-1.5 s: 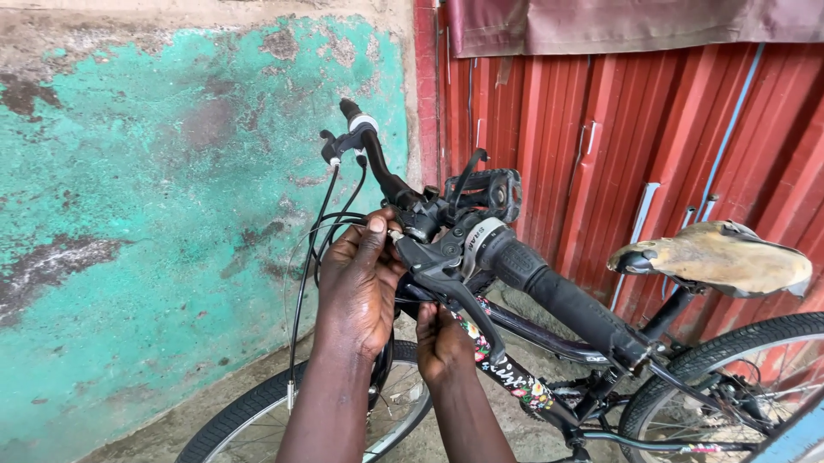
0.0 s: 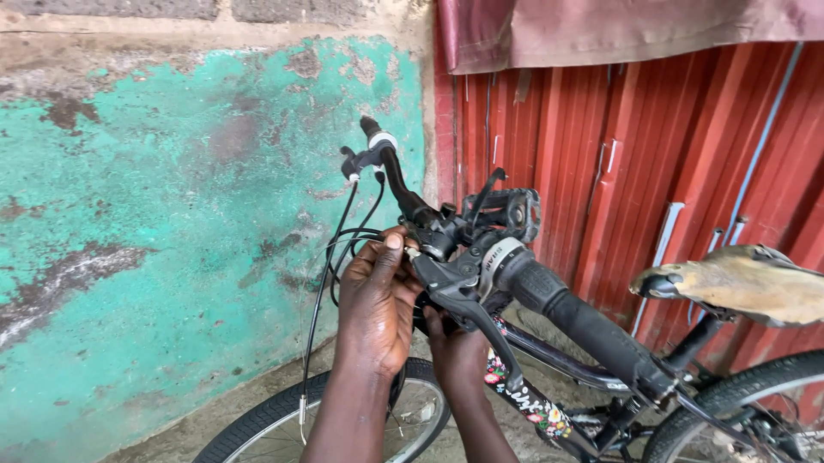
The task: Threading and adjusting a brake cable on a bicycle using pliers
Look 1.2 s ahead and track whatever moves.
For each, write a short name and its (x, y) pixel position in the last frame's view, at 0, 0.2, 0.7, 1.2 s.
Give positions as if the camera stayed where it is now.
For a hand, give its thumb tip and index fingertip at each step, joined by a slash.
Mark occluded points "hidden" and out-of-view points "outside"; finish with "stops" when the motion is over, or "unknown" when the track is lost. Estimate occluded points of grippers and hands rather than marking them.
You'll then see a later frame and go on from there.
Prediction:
black brake cable: (353, 233) (343, 231) (348, 234) (398, 294)
left hand: (395, 242)/(403, 234) (371, 236)/(396, 236) (394, 236)/(408, 252) (342, 263)/(371, 273)
right hand: (431, 316)/(440, 315) (431, 314)/(439, 321) (434, 323)/(432, 323) (477, 378)/(479, 374)

